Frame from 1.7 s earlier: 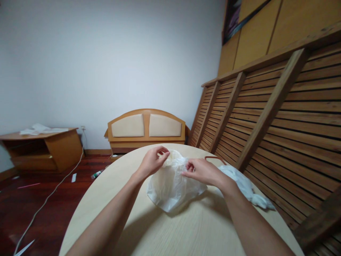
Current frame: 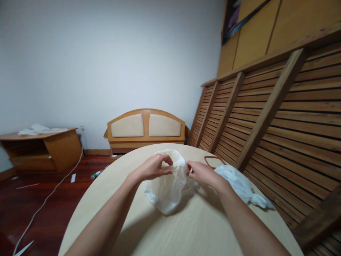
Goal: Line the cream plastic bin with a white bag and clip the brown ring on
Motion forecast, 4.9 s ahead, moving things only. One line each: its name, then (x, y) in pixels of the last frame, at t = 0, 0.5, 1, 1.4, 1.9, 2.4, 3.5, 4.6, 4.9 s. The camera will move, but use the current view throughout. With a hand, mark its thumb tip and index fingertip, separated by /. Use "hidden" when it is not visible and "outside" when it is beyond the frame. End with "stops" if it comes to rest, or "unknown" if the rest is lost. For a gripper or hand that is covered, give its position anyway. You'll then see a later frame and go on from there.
white plastic bag: (169, 185) (169, 185) (170, 182) (170, 182) (172, 178) (173, 179) (179, 180) (191, 182) (193, 184)
cream plastic bin: (170, 178) (170, 178) (169, 177) (170, 177) (172, 176) (173, 177) (177, 176) (186, 176) (188, 179)
left hand: (171, 173)/(172, 166) (164, 173)/(166, 169) (167, 171)/(165, 169) (170, 169)/(164, 169) (169, 170)/(165, 169) (173, 169)/(170, 169) (173, 172)/(175, 171) (179, 191)/(180, 195) (186, 184)/(185, 182)
right hand: (190, 172)/(186, 171) (174, 169)/(173, 168) (183, 165)/(184, 165) (175, 180)/(189, 185) (190, 169)/(191, 173) (184, 178)/(189, 177) (190, 164)/(192, 168) (191, 162)/(190, 160) (192, 161)/(189, 161)

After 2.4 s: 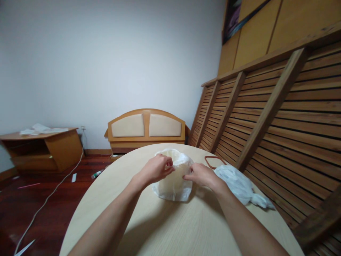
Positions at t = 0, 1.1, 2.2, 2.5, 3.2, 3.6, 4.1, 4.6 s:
white plastic bag: (174, 179) (180, 180) (192, 182) (194, 184) (187, 186) (180, 187) (178, 179) (181, 175)
cream plastic bin: (174, 176) (178, 176) (187, 176) (188, 178) (183, 180) (174, 176) (177, 173) (179, 170)
left hand: (174, 169)/(171, 169) (174, 172)/(176, 171) (180, 191)/(181, 195) (187, 184)/(186, 182) (174, 164)/(176, 160) (170, 160)/(171, 160) (171, 161)/(173, 161) (173, 160)/(175, 162)
right hand: (184, 178)/(190, 177) (191, 164)/(192, 168) (192, 162)/(190, 160) (193, 161)/(190, 161) (189, 162)/(184, 162) (180, 173)/(175, 177) (177, 181)/(179, 184) (176, 178)/(177, 184)

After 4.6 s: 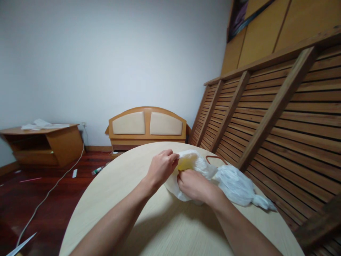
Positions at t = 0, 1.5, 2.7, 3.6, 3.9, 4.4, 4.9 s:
white plastic bag: (184, 174) (181, 178) (187, 184) (188, 181) (188, 179) (186, 186) (181, 201)
cream plastic bin: (182, 169) (179, 166) (184, 175) (184, 173) (187, 173) (188, 179) (182, 195)
left hand: (175, 159)/(177, 160) (172, 156)/(174, 156) (181, 164)/(184, 165) (173, 159)/(175, 159) (173, 160)/(174, 161) (181, 169)/(172, 164) (174, 166)/(174, 165)
right hand: (178, 177)/(179, 183) (178, 174)/(178, 179) (181, 182)/(180, 185) (198, 160)/(195, 158) (202, 160)/(200, 158) (198, 158)/(195, 158) (187, 165)/(181, 163)

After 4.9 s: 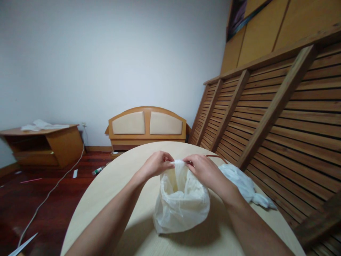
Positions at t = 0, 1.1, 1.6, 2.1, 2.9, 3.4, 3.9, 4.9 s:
white plastic bag: (181, 201) (183, 211) (184, 213) (185, 214) (185, 211) (185, 211) (183, 210) (190, 212)
cream plastic bin: (182, 194) (182, 204) (183, 205) (183, 206) (184, 200) (184, 198) (182, 198) (187, 200)
left hand: (174, 166)/(173, 164) (170, 167)/(171, 167) (171, 167)/(171, 168) (173, 169)/(175, 169) (179, 164)/(175, 161) (173, 175)/(173, 156) (170, 173)/(171, 154) (175, 167)/(178, 166)
right hand: (186, 165)/(181, 163) (187, 168)/(182, 162) (190, 167)/(188, 171) (188, 169)/(184, 168) (193, 164)/(184, 161) (194, 166)/(184, 160) (193, 166)/(184, 159) (190, 167)/(188, 166)

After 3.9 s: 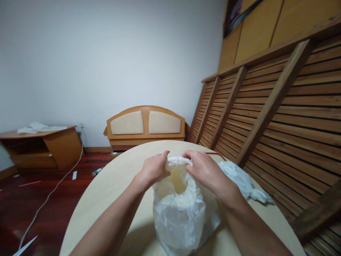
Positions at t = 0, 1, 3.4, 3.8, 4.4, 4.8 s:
white plastic bag: (181, 208) (188, 210) (185, 213) (186, 211) (190, 203) (191, 202)
cream plastic bin: (180, 196) (184, 198) (177, 194) (179, 192) (183, 186) (185, 191)
left hand: (167, 172)/(169, 153) (172, 166)/(175, 164) (178, 163)/(175, 163) (174, 162)/(173, 163) (171, 158)/(169, 160) (177, 163)/(179, 160)
right hand: (191, 164)/(181, 157) (187, 165)/(185, 164) unknown

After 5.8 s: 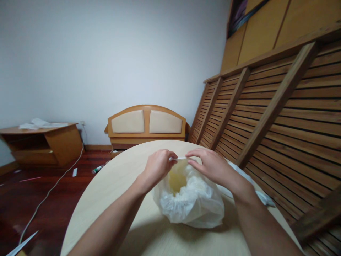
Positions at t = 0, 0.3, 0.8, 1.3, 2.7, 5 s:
white plastic bag: (189, 197) (175, 183) (167, 173) (170, 179) (184, 186) (190, 205)
cream plastic bin: (183, 186) (172, 173) (167, 164) (168, 168) (183, 177) (187, 192)
left hand: (174, 161)/(177, 160) (166, 150)/(167, 150) (157, 147)/(157, 147) (160, 149)/(160, 148) (175, 161)/(176, 161) (180, 167)/(183, 167)
right hand: (189, 161)/(185, 157) (179, 183)/(174, 181) (183, 164)/(177, 164) (177, 171)/(178, 168) (188, 156)/(193, 149) (185, 184)/(185, 188)

